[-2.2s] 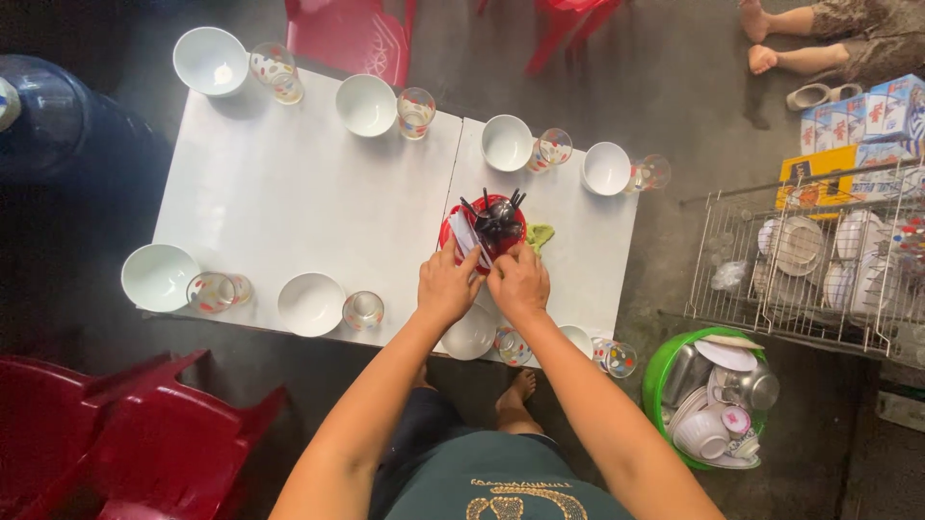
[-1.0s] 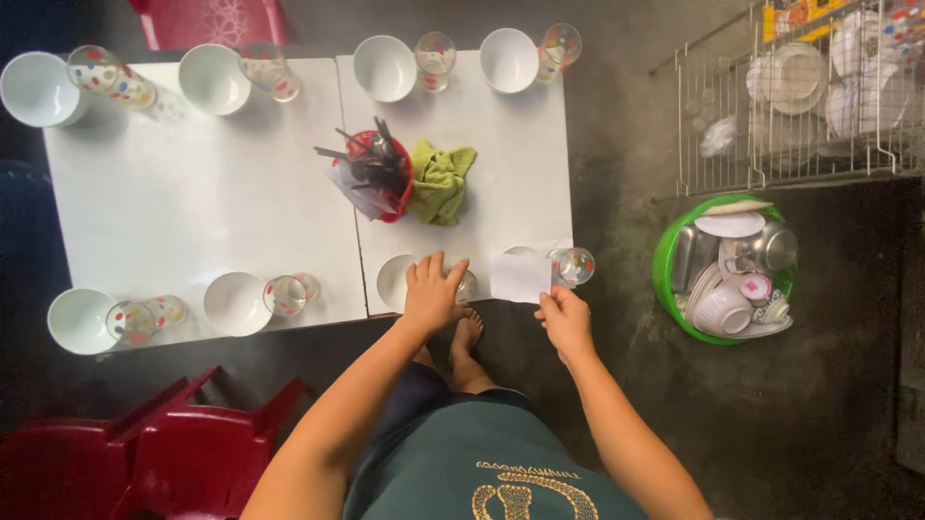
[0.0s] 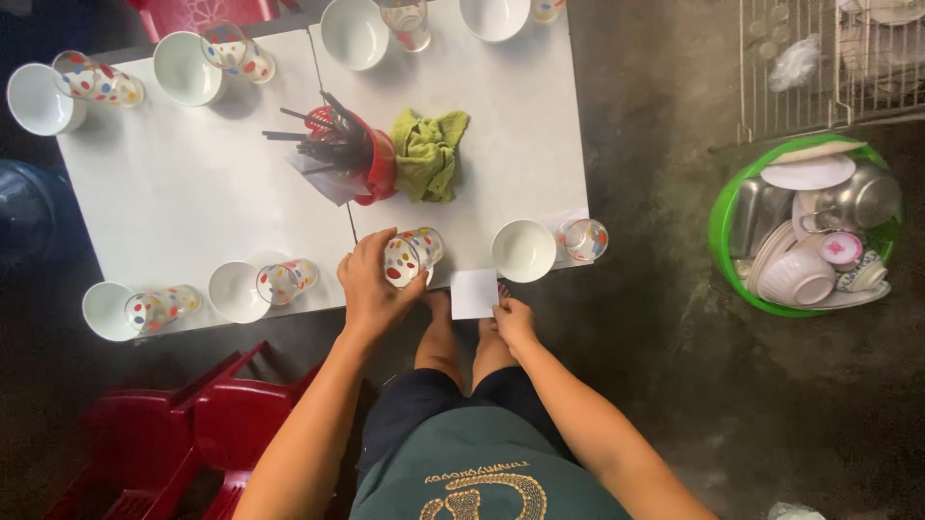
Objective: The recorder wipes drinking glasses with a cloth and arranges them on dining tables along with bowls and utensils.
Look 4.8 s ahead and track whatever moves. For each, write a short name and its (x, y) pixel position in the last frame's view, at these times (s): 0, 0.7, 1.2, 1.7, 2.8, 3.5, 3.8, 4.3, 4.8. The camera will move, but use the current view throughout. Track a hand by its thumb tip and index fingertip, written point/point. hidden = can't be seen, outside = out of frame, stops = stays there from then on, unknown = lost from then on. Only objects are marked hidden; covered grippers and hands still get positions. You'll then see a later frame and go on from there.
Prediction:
polka-dot drinking glass: (412, 254) (456, 263) (462, 258) (464, 262) (439, 285) stops
white paper napkin: (474, 293) (465, 252) (469, 248) (470, 248) (448, 282) stops
white paper napkin: hidden hidden hidden hidden hidden hidden hidden (345, 195) (311, 214)
left hand: (424, 277)/(393, 232) (464, 287)/(457, 239) (469, 278)/(467, 232) (467, 278)/(469, 233) (389, 336)/(347, 300) (309, 380)/(257, 364) (242, 371)/(194, 349) (215, 374)/(180, 345) (230, 362)/(206, 335)
right hand: (493, 306)/(491, 306) (475, 270)/(479, 270) (477, 272)/(481, 268) (478, 270)/(479, 267) (488, 304)/(497, 295) (439, 299)/(444, 294) (370, 252)/(379, 246) (350, 216)/(368, 204) (321, 255)/(333, 232)

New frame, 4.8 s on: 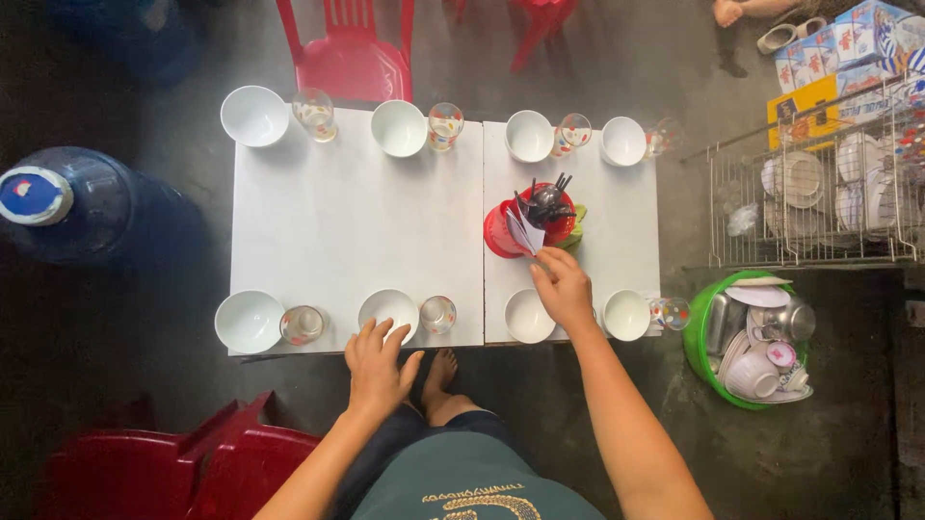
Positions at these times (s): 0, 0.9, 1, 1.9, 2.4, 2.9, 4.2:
polka-dot drinking glass: (437, 313) (437, 313) (437, 313) (437, 313) (437, 313) (437, 313) (450, 281)
white paper napkin: (529, 235) (442, 381) (431, 384) (453, 386) (446, 387) (449, 362) (467, 333)
left hand: (418, 356)/(405, 326) (441, 376)/(438, 361) (431, 378)/(427, 364) (452, 381)/(448, 368) (446, 382)/(442, 371) (450, 359)/(444, 349) (461, 302)/(446, 259)
right hand: (533, 269)/(539, 253) (519, 341)/(516, 348) (522, 336)/(517, 344) (522, 340)/(518, 341) (525, 340)/(519, 343) (478, 370)/(470, 367) (482, 348)/(479, 347)

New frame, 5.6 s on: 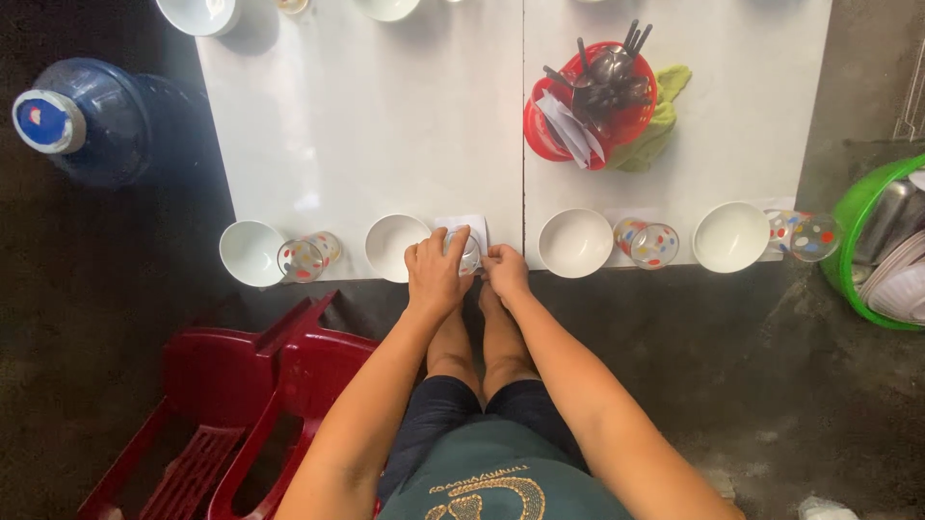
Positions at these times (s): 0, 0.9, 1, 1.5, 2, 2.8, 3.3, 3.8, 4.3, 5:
white paper napkin: hidden hidden hidden (574, 158) (573, 150) (578, 282) (524, 365) (486, 379) (377, 312) (349, 303)
left hand: (467, 276)/(465, 227) (482, 284)/(460, 230) (472, 289)/(448, 241) (445, 344)/(421, 306) (434, 344)/(411, 308) (449, 335)/(424, 294) (489, 337)/(487, 315) (466, 356)/(454, 324) (322, 294)/(306, 247) (331, 270)/(330, 221)
right hand: (480, 256)/(483, 252) (494, 268)/(501, 264) (506, 271)/(513, 268) (562, 192)/(576, 184) (590, 170)/(603, 169) (611, 250)/(619, 248) (554, 329)/(556, 325) (536, 329)/(533, 322) (443, 306)/(442, 299) (406, 314)/(407, 311)

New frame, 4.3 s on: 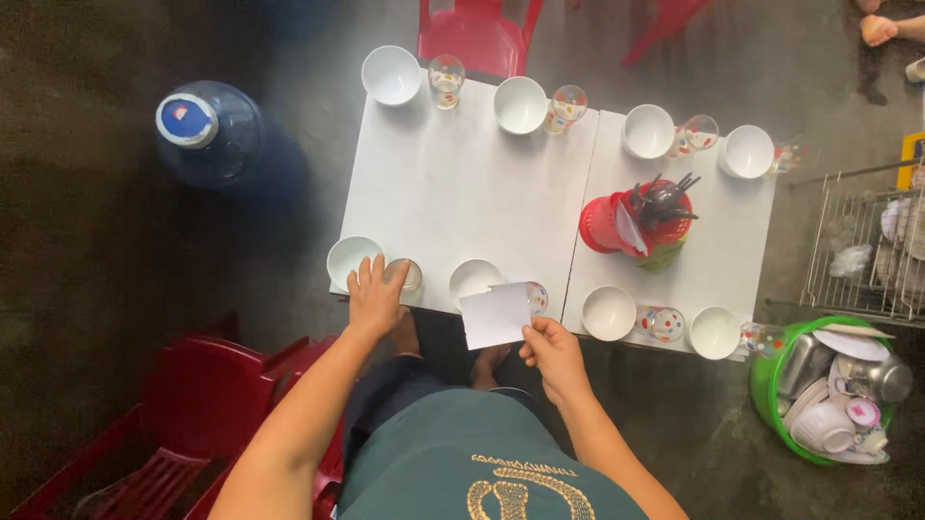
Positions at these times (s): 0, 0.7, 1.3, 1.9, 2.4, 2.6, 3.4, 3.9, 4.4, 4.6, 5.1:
polka-dot drinking glass: (405, 276) (415, 265) (400, 229) (419, 257) (422, 260) (422, 260) (439, 265) stops
white paper napkin: (496, 315) (444, 313) (425, 278) (424, 263) (427, 259) (428, 255) (436, 256) (436, 256) (436, 256) (436, 256) hidden
left hand: (402, 308)/(406, 263) (409, 291)/(424, 249) (405, 258)/(396, 210) (416, 280)/(422, 238) (416, 284)/(425, 242) (415, 285)/(425, 243) (416, 297)/(413, 245) (459, 268)/(446, 219) (659, 391)/(675, 344) (698, 403)/(727, 360) (756, 347)/(776, 304)
right hand: (527, 329)/(524, 325) (471, 340)/(470, 339) (431, 307)/(430, 307) (430, 291)/(434, 289) (430, 286)/(435, 285) (430, 283)/(436, 283) (429, 302)/(433, 300) (563, 342)/(599, 324) (759, 467)/(814, 471) (794, 494)/(846, 502) (884, 472)/outside

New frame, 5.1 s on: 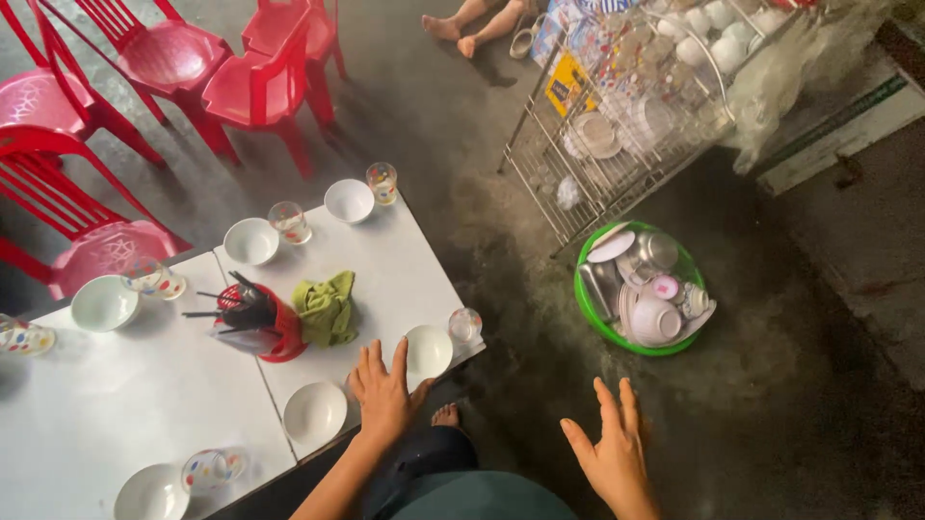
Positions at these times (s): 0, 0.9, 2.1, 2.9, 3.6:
left hand: (429, 382)/(403, 339) (500, 262)/(463, 238) (426, 97)/(385, 93) (399, 89)/(386, 113) (381, 104)/(394, 130)
right hand: (566, 421)/(600, 378) (640, 191)/(642, 150) (474, 58)/(442, 38) outside (261, 16)/(229, 27)

